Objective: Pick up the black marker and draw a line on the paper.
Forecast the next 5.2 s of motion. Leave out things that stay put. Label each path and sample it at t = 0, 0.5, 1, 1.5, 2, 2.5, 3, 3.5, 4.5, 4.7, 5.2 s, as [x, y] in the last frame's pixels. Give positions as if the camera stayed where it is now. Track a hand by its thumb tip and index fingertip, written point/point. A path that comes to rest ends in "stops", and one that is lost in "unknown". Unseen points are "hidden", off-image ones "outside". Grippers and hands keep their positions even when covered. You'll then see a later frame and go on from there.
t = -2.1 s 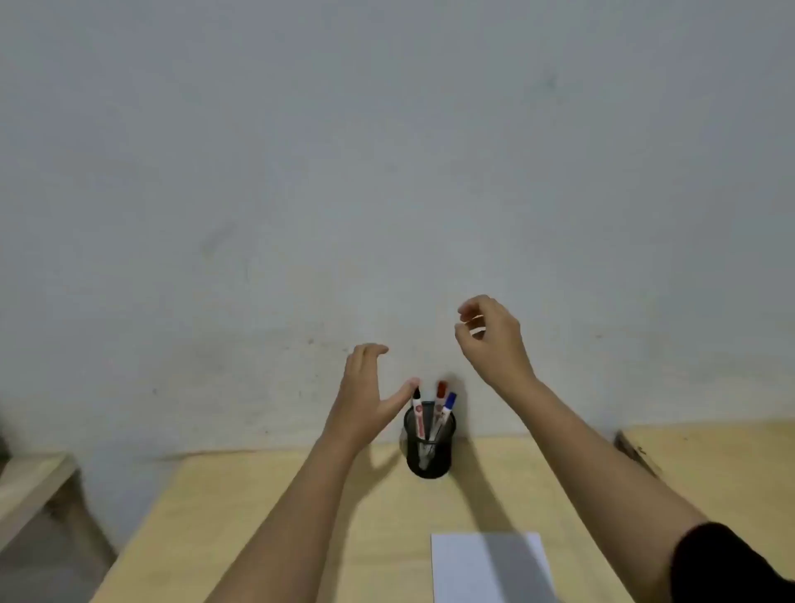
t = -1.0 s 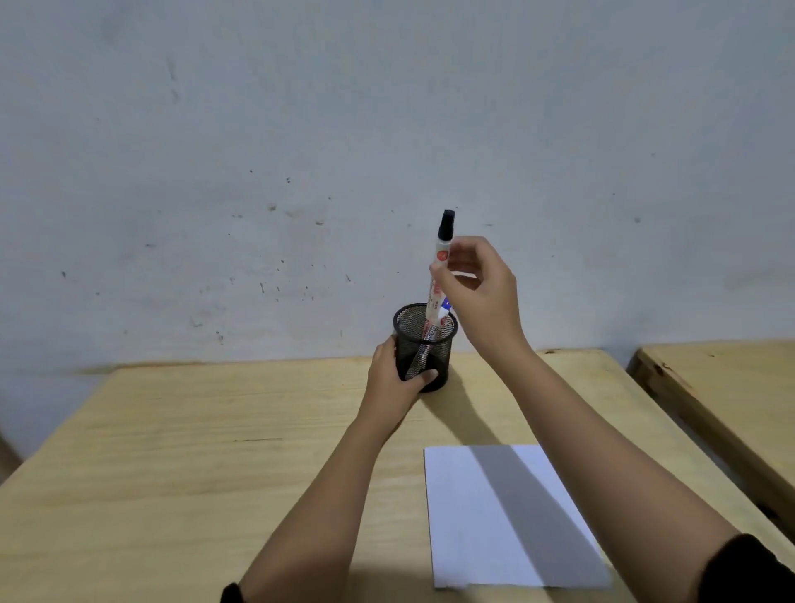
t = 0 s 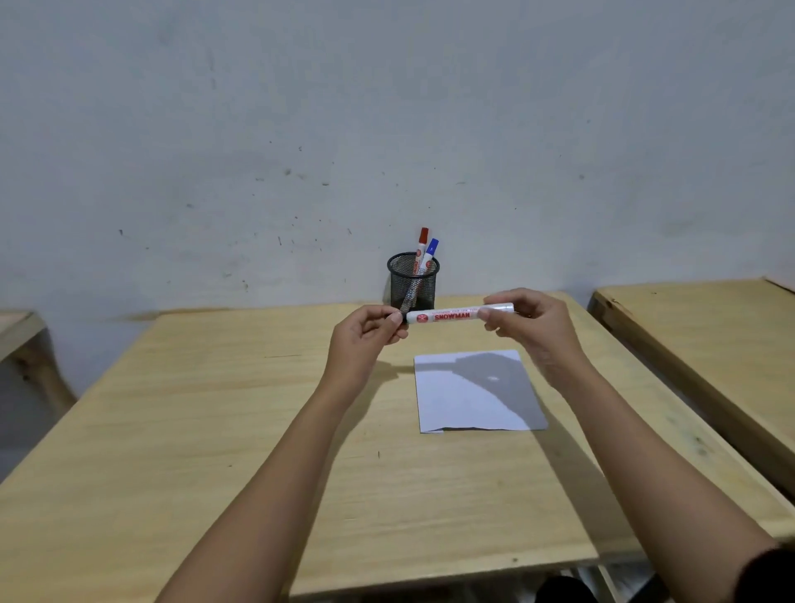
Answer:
black marker: [452, 315] [466, 321] [502, 327] [516, 317] [458, 325] [453, 325] [452, 326] [480, 318] [475, 327] [474, 326] [466, 326]
black marker cap: [401, 318] [410, 325] [367, 365] [371, 368] [371, 368] [371, 368] [371, 368] [371, 368] [414, 335] [416, 337] [398, 315]
left hand: [399, 318]/[403, 316] [406, 318]/[413, 334] [374, 369]/[366, 370] [442, 407]/[432, 371] [444, 410]/[432, 376] [444, 409]/[433, 375] [444, 408]/[433, 374] [444, 406]/[430, 386] [416, 338]/[414, 328] stops
right hand: [480, 313]/[484, 302] [436, 323]/[437, 315] [472, 324]/[470, 322] [473, 316]/[482, 314] [429, 340]/[438, 339] [423, 343]/[433, 342] [426, 345]/[434, 342] [451, 317]/[450, 317] [443, 329]/[442, 326] [440, 329]/[440, 326] [431, 329]/[431, 329]

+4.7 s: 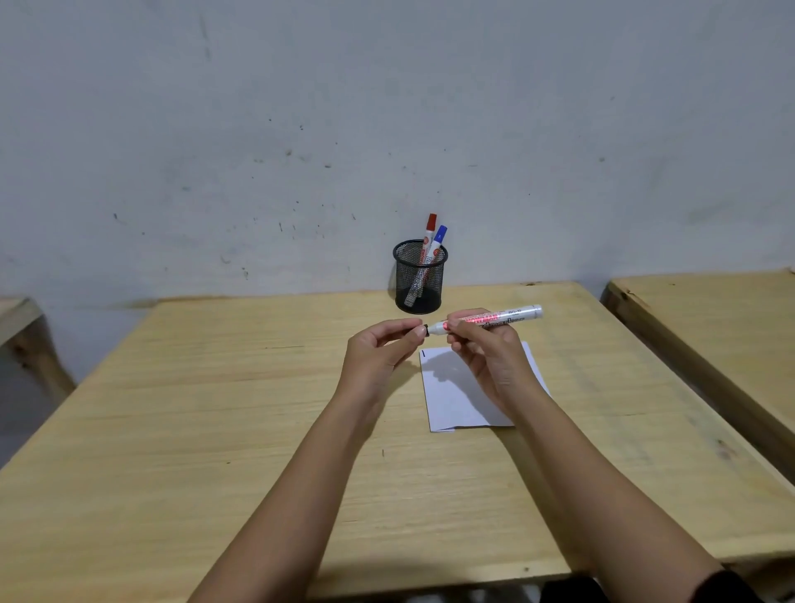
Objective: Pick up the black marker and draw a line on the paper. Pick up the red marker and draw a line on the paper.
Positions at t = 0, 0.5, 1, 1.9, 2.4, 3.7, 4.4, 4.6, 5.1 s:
black marker: [484, 320] [477, 320] [424, 309] [446, 227] [436, 243] [431, 261] stops
red marker: [424, 251] [424, 251] [424, 251] [424, 251] [424, 251] [429, 209] [454, 272] [457, 285] [467, 298]
black marker cap: [424, 331] [404, 308] [385, 285] [467, 203] [452, 221] [443, 227] stops
red marker cap: [431, 221] [431, 221] [431, 221] [431, 221] [431, 221] [437, 176] [437, 259] [437, 271] [411, 292]
left hand: [426, 332]/[424, 321] [424, 332]/[424, 323] [388, 282]/[382, 268] [441, 287]/[415, 266] [438, 287]/[413, 269] [436, 287]/[412, 270] [435, 245]/[439, 237] [432, 261]/[438, 255] [400, 286]/[403, 282]
right hand: [448, 322]/[449, 320] [439, 322]/[439, 323] [438, 334]/[436, 320] [441, 237]/[442, 241] [437, 243]/[440, 242] [430, 191]/[438, 184] [440, 272]/[437, 259] [442, 285]/[441, 275] [466, 296]/[472, 289]

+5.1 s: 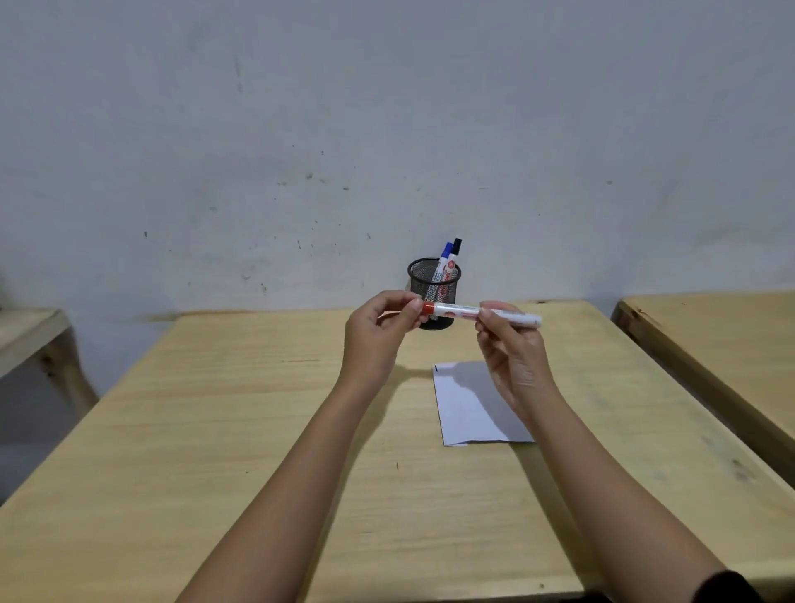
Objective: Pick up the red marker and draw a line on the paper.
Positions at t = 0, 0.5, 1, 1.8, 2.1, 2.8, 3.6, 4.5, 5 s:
red marker: [479, 315] [493, 307] [497, 321] [482, 334] [480, 334] [476, 334] [514, 313] [499, 334] [491, 332]
red marker cap: [426, 308] [415, 317] [397, 366] [398, 372] [398, 372] [398, 372] hidden [437, 338] [437, 334]
left hand: [416, 302]/[418, 299] [407, 313]/[414, 314] [397, 374]/[400, 374] [456, 408]/[453, 385] [458, 408]/[452, 383] [457, 407]/[452, 382] [420, 358]/[419, 339] [432, 338]/[435, 332] [435, 334]/[436, 329]
right hand: [479, 313]/[484, 306] [482, 302]/[482, 299] [473, 320]/[480, 319] [453, 341]/[461, 343] [451, 343]/[458, 341] [450, 345]/[455, 341] [484, 310]/[483, 307] [466, 332]/[464, 328] [459, 329]/[457, 326]

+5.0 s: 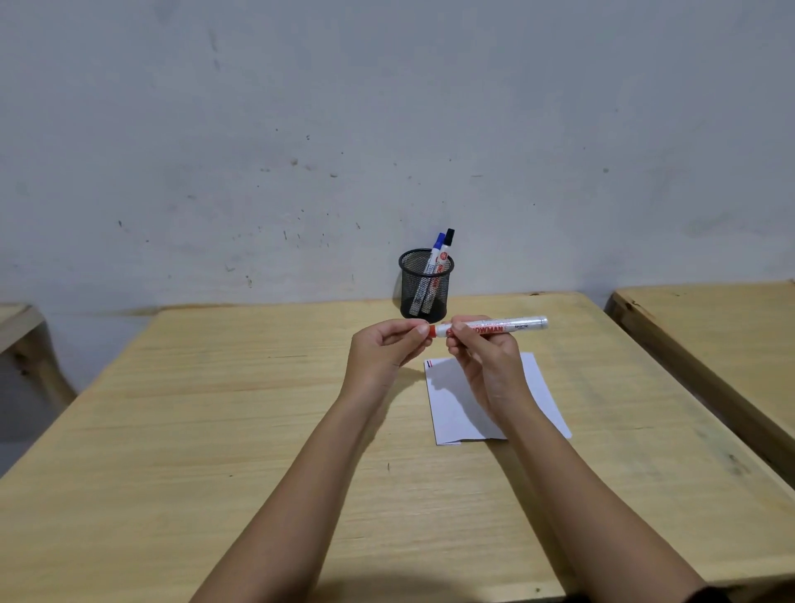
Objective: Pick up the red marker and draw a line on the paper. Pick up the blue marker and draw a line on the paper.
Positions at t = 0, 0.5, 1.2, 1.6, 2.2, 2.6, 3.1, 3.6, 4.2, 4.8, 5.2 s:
red marker: [486, 327] [446, 321] [469, 222] [454, 245] [444, 264] [440, 273] stops
blue marker: [427, 274] [427, 274] [427, 274] [427, 274] [427, 274] [430, 269] [437, 216] [457, 274] [456, 294] [471, 307] [491, 317]
red marker cap: [430, 331] [394, 320] [488, 183] [469, 215] [451, 237] stops
blue marker cap: [440, 240] [440, 240] [440, 240] [440, 240] [440, 240] [439, 237] [445, 184] [448, 249] [409, 278] [406, 302] [389, 350]
left hand: [427, 330]/[429, 324] [389, 322]/[390, 312] [427, 281]/[406, 264] [445, 295]/[419, 268] [443, 294]/[418, 268] [444, 295]/[418, 268] [440, 296]/[415, 280] [435, 228]/[443, 233] [397, 273]/[401, 267] [396, 291]/[408, 301] [390, 342]/[386, 354]
right hand: [453, 324]/[451, 321] [460, 323]/[458, 313] [457, 236]/[460, 231] [446, 251]/[448, 254] [440, 253]/[449, 250] [426, 244]/[436, 249] [435, 197]/[442, 189] [446, 264]/[443, 251] [464, 306]/[468, 292] [454, 303]/[455, 298] [465, 314]/[467, 311]

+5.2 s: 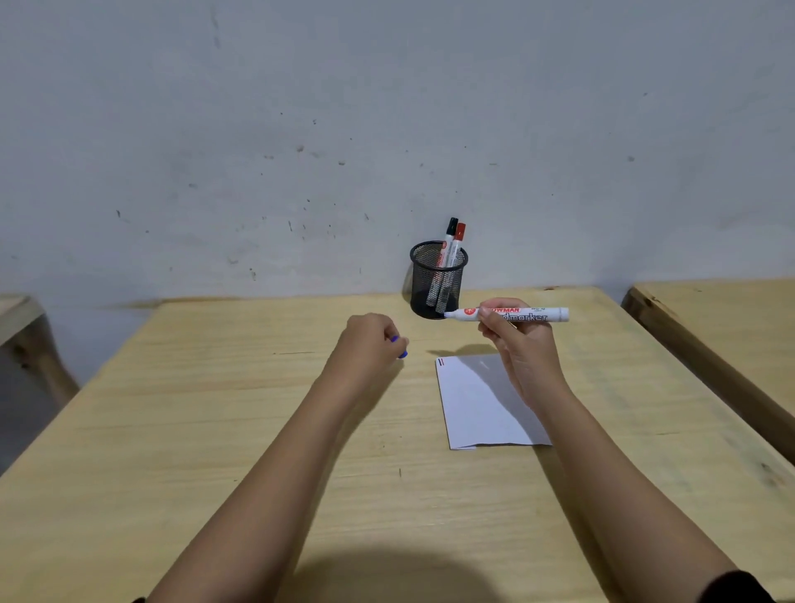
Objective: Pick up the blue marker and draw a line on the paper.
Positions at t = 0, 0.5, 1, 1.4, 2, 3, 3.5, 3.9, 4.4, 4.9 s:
blue marker: [507, 315] [516, 318] [497, 326] [492, 328] [487, 328] [526, 311] [523, 325] [513, 324] [483, 321] [452, 325]
blue marker cap: [400, 348] [414, 369] [414, 369] [414, 369] [414, 369] [421, 360] [441, 331] [453, 334] [426, 329] [435, 275]
left hand: [400, 339]/[395, 351] [426, 349]/[403, 327] [468, 406]/[451, 402] [466, 406]/[461, 374] [466, 404]/[460, 372] [424, 359]/[421, 345] [436, 330]/[437, 323] [450, 332]/[450, 325] [420, 328]/[425, 320] [443, 272]/[441, 259]
right hand: [480, 312]/[483, 309] [477, 321]/[494, 313] [468, 330]/[469, 332] [466, 333]/[473, 336] [462, 332]/[469, 336] [497, 300]/[501, 304] [490, 318]/[495, 318] [477, 322]/[483, 323] [469, 317]/[469, 313] [447, 341]/[447, 323]

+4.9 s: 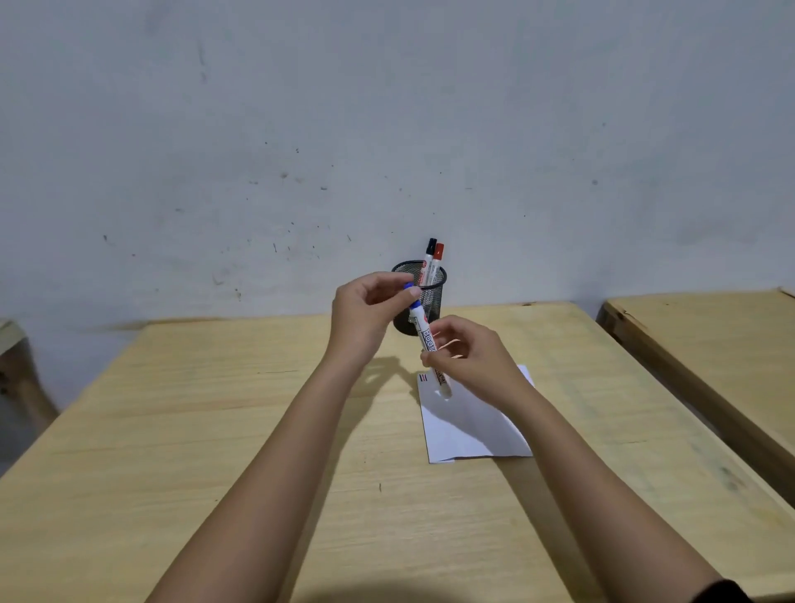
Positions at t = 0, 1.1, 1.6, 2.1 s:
blue marker: [429, 341] [438, 265] [428, 281] [432, 286]
blue marker cap: [411, 293] [447, 237] [434, 256] [447, 263]
left hand: [418, 290]/[416, 279] [435, 305]/[411, 288] [434, 304]/[412, 289] [416, 317]/[404, 292]
right hand: [425, 356]/[424, 339] [431, 264]/[432, 270] [424, 276]/[427, 275] [441, 282]/[455, 264]

